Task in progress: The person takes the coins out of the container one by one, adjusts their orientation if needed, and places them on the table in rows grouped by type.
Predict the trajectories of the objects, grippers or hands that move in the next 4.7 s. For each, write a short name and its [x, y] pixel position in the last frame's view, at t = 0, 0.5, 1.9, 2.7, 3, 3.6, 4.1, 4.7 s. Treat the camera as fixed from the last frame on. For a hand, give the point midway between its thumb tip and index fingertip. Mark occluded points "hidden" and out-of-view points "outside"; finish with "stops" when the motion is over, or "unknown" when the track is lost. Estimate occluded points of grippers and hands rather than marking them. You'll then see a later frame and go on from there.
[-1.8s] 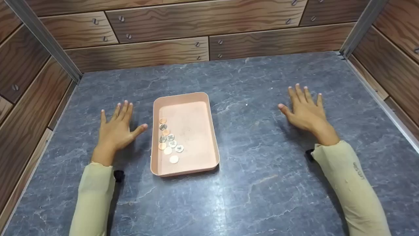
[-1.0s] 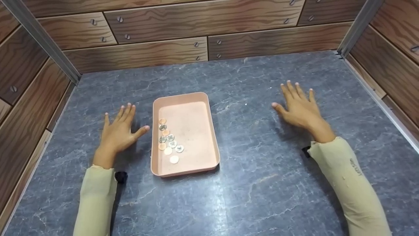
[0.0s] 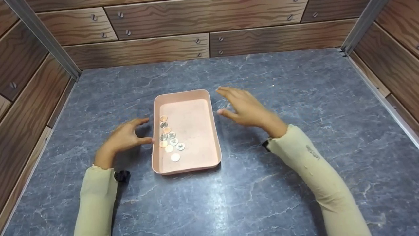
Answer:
silver coin: [180, 147] [180, 147] [180, 147] [180, 147] [180, 148] [181, 146] [182, 146] [191, 131]
right hand: [223, 104] [200, 121] [189, 147] [189, 150] [189, 150] [189, 148] [190, 146] [199, 133]

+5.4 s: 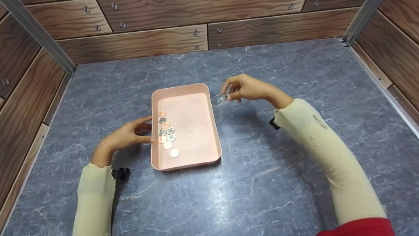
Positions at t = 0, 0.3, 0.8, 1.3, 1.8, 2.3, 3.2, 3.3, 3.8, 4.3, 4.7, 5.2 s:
silver coin: [224, 98] [233, 97] [236, 102] [234, 105] stops
right hand: [231, 102] [238, 101] [242, 106] [240, 109] [239, 110] [237, 104] [207, 122] [202, 126] [186, 145] [184, 151] [183, 154] [182, 156]

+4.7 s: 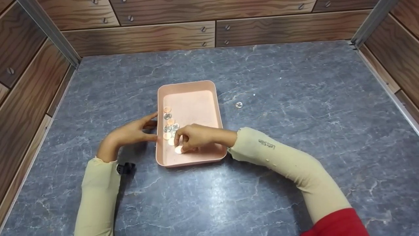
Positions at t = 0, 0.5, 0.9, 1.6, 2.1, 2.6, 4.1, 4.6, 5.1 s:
copper coin: [179, 149] [178, 149] [179, 149] [179, 147] [181, 147] [187, 137] [229, 114] [239, 119] [244, 121]
right hand: [188, 151] [187, 153] [187, 153] [186, 150] [188, 150] [194, 140] [232, 118] [244, 122] [248, 125]

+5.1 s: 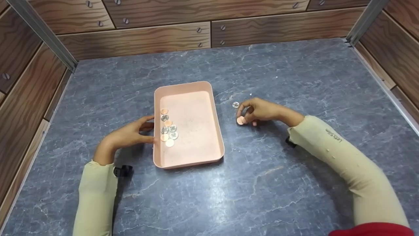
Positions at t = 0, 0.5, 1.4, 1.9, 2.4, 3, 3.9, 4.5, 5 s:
right hand: [246, 124] [247, 126] [247, 125] [245, 116] [232, 115] [207, 119] [179, 120] [173, 130] [176, 138]

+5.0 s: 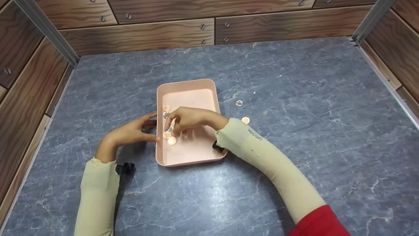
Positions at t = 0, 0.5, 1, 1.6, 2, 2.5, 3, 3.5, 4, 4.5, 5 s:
right hand: [178, 136] [180, 139] [181, 142] [182, 143] [183, 144] [183, 146] [185, 147] stops

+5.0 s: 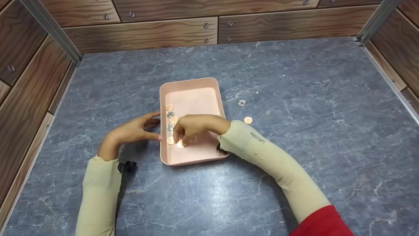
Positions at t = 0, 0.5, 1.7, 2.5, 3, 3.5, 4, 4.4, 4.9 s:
copper coin: [181, 144] [181, 144] [183, 141] [180, 132] [188, 120] [207, 117] [239, 113] [250, 117] [256, 119]
right hand: [189, 146] [190, 146] [191, 144] [188, 134] [195, 123] [213, 119] [244, 116] [255, 119] [261, 122]

